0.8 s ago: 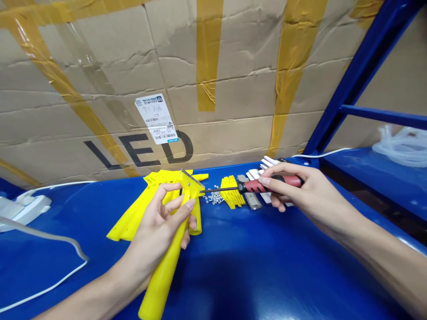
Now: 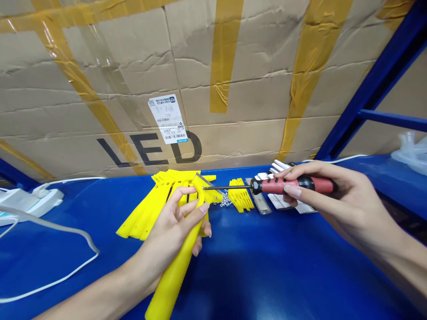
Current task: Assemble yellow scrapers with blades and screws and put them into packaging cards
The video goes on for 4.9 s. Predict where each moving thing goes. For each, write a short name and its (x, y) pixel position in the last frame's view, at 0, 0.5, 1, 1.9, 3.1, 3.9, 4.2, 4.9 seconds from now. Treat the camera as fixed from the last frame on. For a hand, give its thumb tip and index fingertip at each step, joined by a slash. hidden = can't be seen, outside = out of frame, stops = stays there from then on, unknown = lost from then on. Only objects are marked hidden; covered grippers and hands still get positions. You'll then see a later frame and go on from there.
red and black screwdriver: (268, 186) (264, 184) (255, 185) (260, 186) (260, 187) (255, 184) stops
right hand: (283, 189)/(285, 181) (297, 169)/(293, 172) (288, 176)/(284, 169) (292, 171)/(282, 171) (295, 172)/(293, 177) (287, 182)/(283, 169) (291, 177)/(285, 169) (288, 185)/(288, 173)

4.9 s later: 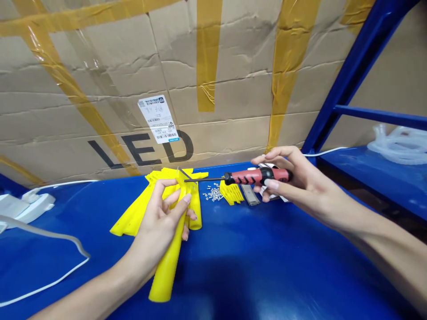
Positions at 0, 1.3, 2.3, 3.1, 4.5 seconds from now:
red and black screwdriver: (239, 178) (246, 179) (250, 202) (244, 219) (246, 214)
assembled yellow scraper: (173, 233) (176, 245) (161, 212) (165, 225) (181, 190)
left hand: (201, 194)/(183, 188) (203, 201)/(183, 196) (178, 169)/(185, 179) (180, 182)/(181, 191) (206, 159)/(204, 171)
right hand: (265, 173)/(267, 163) (257, 184)/(259, 173) (251, 204)/(251, 204) (247, 222)/(242, 218) (274, 157)/(278, 153)

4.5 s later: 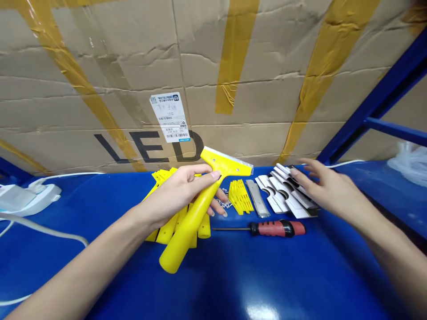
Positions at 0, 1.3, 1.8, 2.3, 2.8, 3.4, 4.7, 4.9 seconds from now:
assembled yellow scraper: (199, 206) (185, 170) (199, 175) (232, 182) (226, 218) (187, 206) (152, 184) (113, 188)
black and white packaging card: (302, 185) (253, 185) (247, 201) (249, 191) (221, 198) (230, 151) (205, 161) (163, 159)
left hand: (227, 174)/(223, 185) (182, 156)/(180, 158) (195, 161)/(195, 160) (199, 161)/(201, 155) (198, 166)/(191, 163) (200, 165)/(221, 172) (158, 196)/(164, 184) (122, 197)/(128, 190)
right hand: (292, 170)/(295, 163) (256, 186)/(255, 195) (241, 214)/(247, 184) (248, 196)/(244, 179) (218, 201)/(216, 179) (226, 144)/(225, 143) (205, 155)/(214, 152) (164, 153)/(170, 153)

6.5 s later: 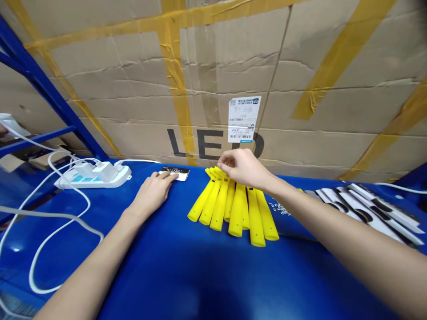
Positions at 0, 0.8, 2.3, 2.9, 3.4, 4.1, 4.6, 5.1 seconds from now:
yellow scraper handle: (265, 212) (265, 212) (265, 212) (260, 209) (282, 206) (274, 177) (254, 200) (253, 198)
left hand: (171, 181)/(178, 176) (316, 210)/(312, 204) (255, 195)/(258, 193) (252, 196)/(254, 193) (252, 195)/(253, 194) (306, 152)/(298, 161) (306, 193)/(285, 202) (307, 192)/(285, 199)
right hand: (220, 165)/(217, 169) (346, 188)/(332, 185) (268, 211)/(277, 209) (267, 216)/(259, 205) (298, 217)/(285, 213) (330, 194)/(315, 179) (340, 209)/(323, 198) (339, 210)/(325, 203)

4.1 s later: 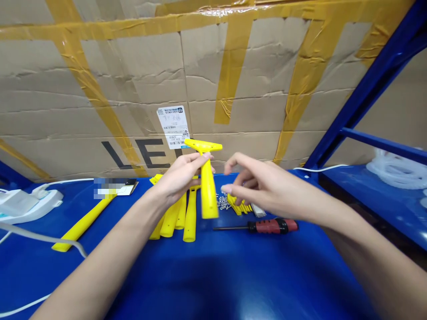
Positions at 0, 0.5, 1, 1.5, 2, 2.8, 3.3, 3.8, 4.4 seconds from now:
yellow scraper handle: (207, 178) (192, 202) (191, 201) (192, 201) (191, 202) (191, 202) (191, 191) stops
silver metal blade: hidden hidden hidden hidden hidden (256, 196) (238, 182) (234, 189) (227, 193)
left hand: (215, 154)/(216, 162) (219, 190)/(208, 200) (220, 189)/(209, 198) (220, 189)/(204, 198) (218, 189)/(207, 197) (219, 193)/(210, 198) (210, 192)/(209, 198) (209, 195)/(214, 195) (211, 194)/(214, 198)
right hand: (229, 188)/(223, 177) (259, 197)/(251, 190) (260, 198)/(253, 194) (260, 199)/(253, 194) (258, 197)/(252, 192) (261, 189)/(251, 182) (235, 184)/(230, 166) (231, 186)/(232, 175) (223, 192)/(226, 180)

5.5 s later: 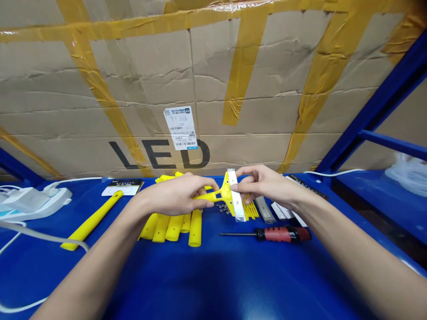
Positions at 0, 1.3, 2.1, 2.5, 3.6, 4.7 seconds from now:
yellow scraper handle: (198, 196) (188, 198) (187, 198) (188, 199) (191, 202) (193, 201)
silver metal blade: (236, 195) (224, 198) (221, 198) (223, 199) (228, 203) (229, 201)
small yellow clamp plate: hidden (251, 201) (251, 201) (251, 201) (255, 176) (225, 199)
left hand: (215, 204)/(219, 194) (200, 205)/(207, 193) (198, 204)/(204, 193) (200, 206)/(206, 194) (203, 209)/(208, 196) (203, 208)/(209, 197)
right hand: (226, 189)/(229, 186) (243, 194)/(251, 200) (254, 197)/(248, 192) (256, 200)/(249, 195) (246, 178)/(244, 168) (222, 202)/(236, 201)

